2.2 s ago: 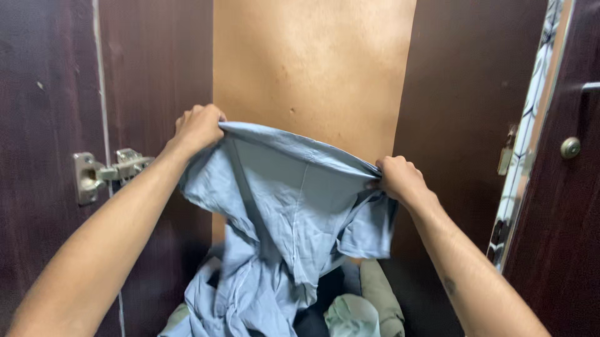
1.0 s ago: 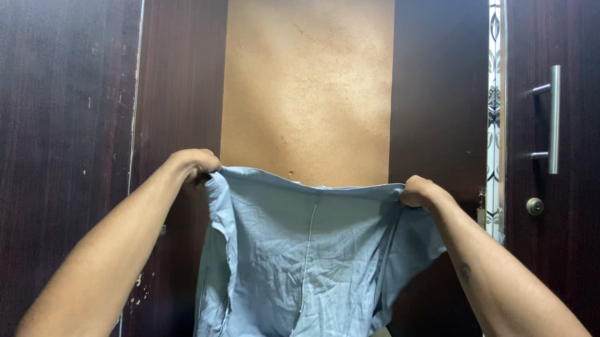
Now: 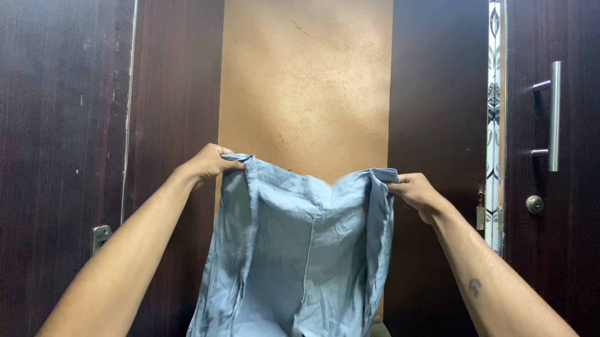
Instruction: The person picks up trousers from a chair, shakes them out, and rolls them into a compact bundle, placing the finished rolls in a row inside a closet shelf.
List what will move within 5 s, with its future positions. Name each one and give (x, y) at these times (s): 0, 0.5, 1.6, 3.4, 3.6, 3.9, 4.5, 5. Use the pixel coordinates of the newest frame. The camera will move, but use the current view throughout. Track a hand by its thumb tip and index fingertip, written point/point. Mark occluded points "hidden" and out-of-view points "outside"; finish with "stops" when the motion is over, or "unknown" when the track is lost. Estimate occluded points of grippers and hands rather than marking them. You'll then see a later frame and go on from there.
light blue trousers: (298, 255) (307, 261) (301, 271) (392, 235) (389, 239) (339, 226) (330, 334) outside
left hand: (246, 167)/(245, 164) (244, 165)/(258, 162) (322, 158)/(320, 173) outside outside (231, 288)/(231, 268) (317, 284)/(311, 269) (308, 285)/(311, 282)
right hand: (385, 186)/(385, 193) (379, 185)/(376, 190) (323, 163)/(316, 179) (411, 115)/(419, 110) (422, 107)/(433, 107) (422, 117)/(419, 117) (353, 264)/(339, 257) (344, 267)/(343, 293)

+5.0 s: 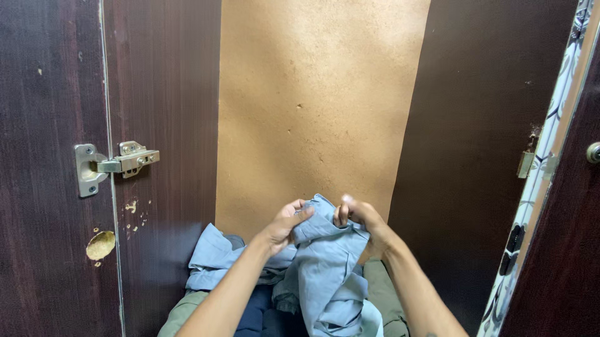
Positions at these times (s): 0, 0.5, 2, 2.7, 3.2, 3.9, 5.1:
light blue trousers: (317, 262) (312, 262) (316, 268) (326, 283) (348, 292) (286, 284) (274, 273)
left hand: (310, 210)/(313, 208) (303, 193)/(311, 193) (323, 195)/(331, 181) (347, 248)/(356, 236) outside/(358, 323) (288, 292)/(294, 241) (324, 237)/(327, 255)
right hand: (352, 197)/(346, 222) (329, 230)/(326, 214) (338, 217)/(333, 197) (376, 245)/(369, 241) (441, 243)/(433, 231) (344, 263)/(342, 252) (351, 248)/(337, 248)

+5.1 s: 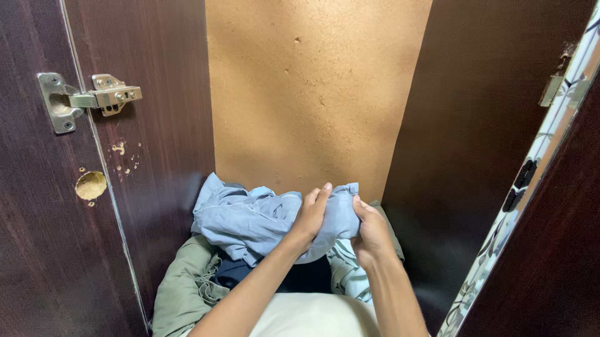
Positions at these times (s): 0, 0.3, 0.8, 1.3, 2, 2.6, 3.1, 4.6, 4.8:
light blue trousers: (277, 223) (270, 223) (267, 220) (268, 217) (270, 219) (263, 216) stops
left hand: (328, 186)/(331, 204) (323, 190)/(328, 202) (323, 186)/(318, 198) (324, 181)/(322, 184) (328, 191)/(331, 202) (323, 185)/(319, 201) (328, 186)/(323, 208) (325, 193)/(327, 206) (326, 185)/(326, 199)
right hand: (357, 196)/(341, 197) (340, 200)/(343, 202) (335, 200)/(333, 206) (329, 200)/(314, 211) (343, 195)/(319, 198) (334, 199)/(325, 213) (346, 198)/(331, 212) (354, 190)/(316, 198) (334, 194)/(319, 211)

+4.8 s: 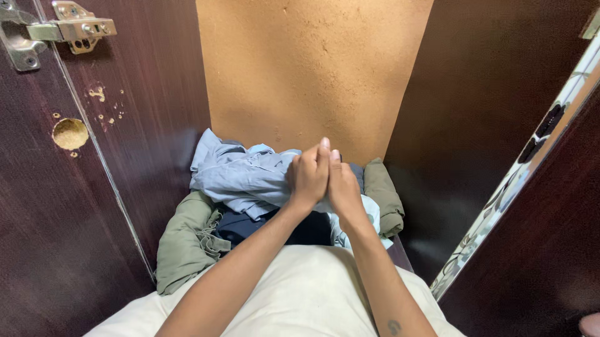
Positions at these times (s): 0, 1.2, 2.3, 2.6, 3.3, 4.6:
left hand: (328, 143)/(327, 159) (331, 158)/(308, 181) (315, 153)/(312, 168) (312, 152)/(309, 165) (327, 151)/(319, 166) (312, 151)/(304, 166)
right hand: (336, 153)/(320, 172) (358, 160)/(334, 168) (324, 167)/(328, 165) (328, 163)/(322, 167) (337, 160)/(323, 173) (314, 178)/(317, 169)

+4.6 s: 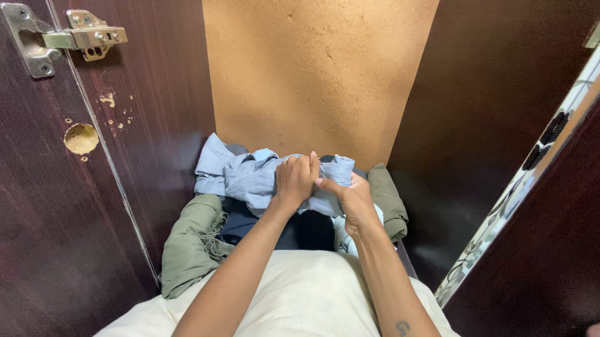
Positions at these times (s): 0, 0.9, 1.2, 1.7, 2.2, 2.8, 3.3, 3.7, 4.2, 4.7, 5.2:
light blue trousers: (270, 180) (278, 181) (287, 184) (283, 187) (288, 182) (284, 182) (304, 180) (290, 179) (291, 177) (293, 177) (300, 175)
left hand: (316, 155)/(308, 170) (327, 156)/(326, 169) (342, 160)/(347, 168) (335, 151)/(330, 167) (345, 157)/(339, 158) (325, 155)/(318, 171) (361, 206)/(350, 142) (340, 187)/(342, 163) (354, 204)/(346, 147) (350, 199)/(365, 156) (336, 195)/(340, 171)
right hand: (318, 182)/(321, 173) (337, 178)/(338, 158) (377, 158)/(333, 167) (336, 166)/(337, 180) (363, 159)/(350, 171) (345, 160)/(344, 167) (381, 154)/(364, 162) (372, 157)/(351, 164) (383, 149)/(350, 154) (364, 157)/(361, 164) (364, 162)/(373, 161)

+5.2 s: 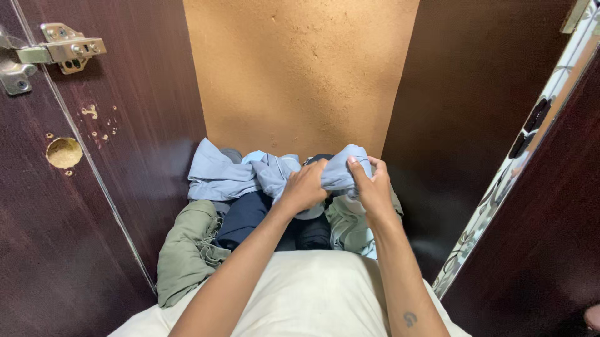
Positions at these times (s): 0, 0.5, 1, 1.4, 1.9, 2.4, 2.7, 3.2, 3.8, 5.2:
light blue trousers: (291, 175) (291, 173) (289, 174) (288, 175) (287, 174) (290, 174) (289, 175) (290, 174) (290, 178) (303, 180)
left hand: (327, 193)/(330, 169) (336, 192)/(329, 147) (343, 204)/(328, 147) (347, 215)/(338, 152) (320, 185)/(326, 168) (352, 204)/(350, 144) (347, 213)/(345, 161) (331, 195)/(348, 151) (346, 223)/(347, 140) (308, 200)/(311, 153)
right hand: (352, 158)/(361, 157) (353, 155)/(338, 159) (348, 161)/(332, 172) (337, 168)/(353, 161) (349, 161)/(356, 162) (357, 159)/(341, 163) (333, 171)/(346, 163) (345, 167)/(360, 157) (346, 163)/(338, 162) (317, 171)/(323, 165)

